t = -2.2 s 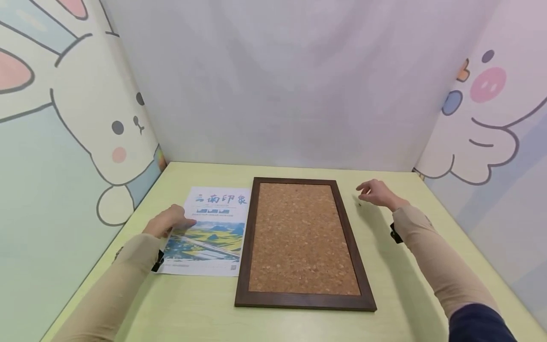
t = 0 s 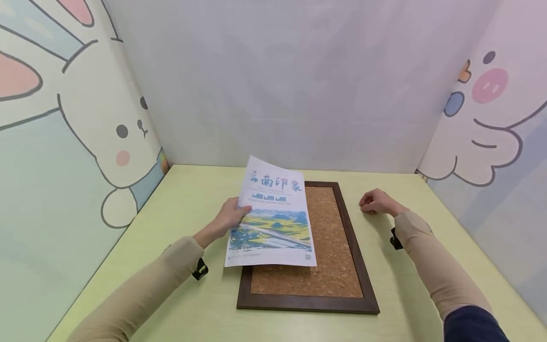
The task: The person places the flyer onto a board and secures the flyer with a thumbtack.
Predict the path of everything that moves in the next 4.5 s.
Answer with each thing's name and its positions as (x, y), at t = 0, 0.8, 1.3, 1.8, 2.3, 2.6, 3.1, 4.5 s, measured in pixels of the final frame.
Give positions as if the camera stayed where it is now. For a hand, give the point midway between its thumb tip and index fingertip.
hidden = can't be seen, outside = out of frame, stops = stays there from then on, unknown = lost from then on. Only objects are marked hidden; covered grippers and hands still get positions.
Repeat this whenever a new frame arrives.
colorful landscape flyer: (273, 215) (294, 233) stops
small thumbtack: (361, 208) (360, 207) (359, 207) (345, 192) (316, 185) (306, 187) (301, 189) (298, 195)
left hand: (250, 205) (274, 221) (278, 224) (270, 219) unknown
right hand: (364, 209) (364, 209) (363, 207) (347, 192) (318, 185) (309, 187) (301, 191) (300, 195)

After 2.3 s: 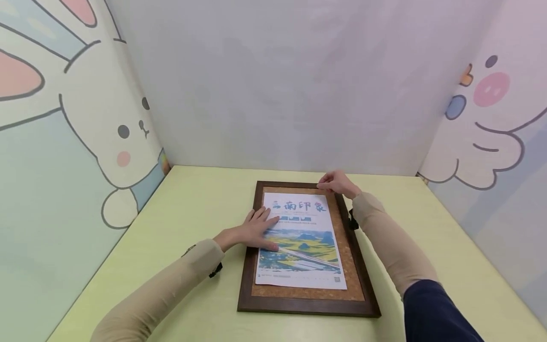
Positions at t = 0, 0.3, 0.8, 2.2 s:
small thumbtack: (318, 187) (307, 189) (303, 191) (299, 197)
right hand: (320, 187) (310, 189) (303, 192) (301, 197)

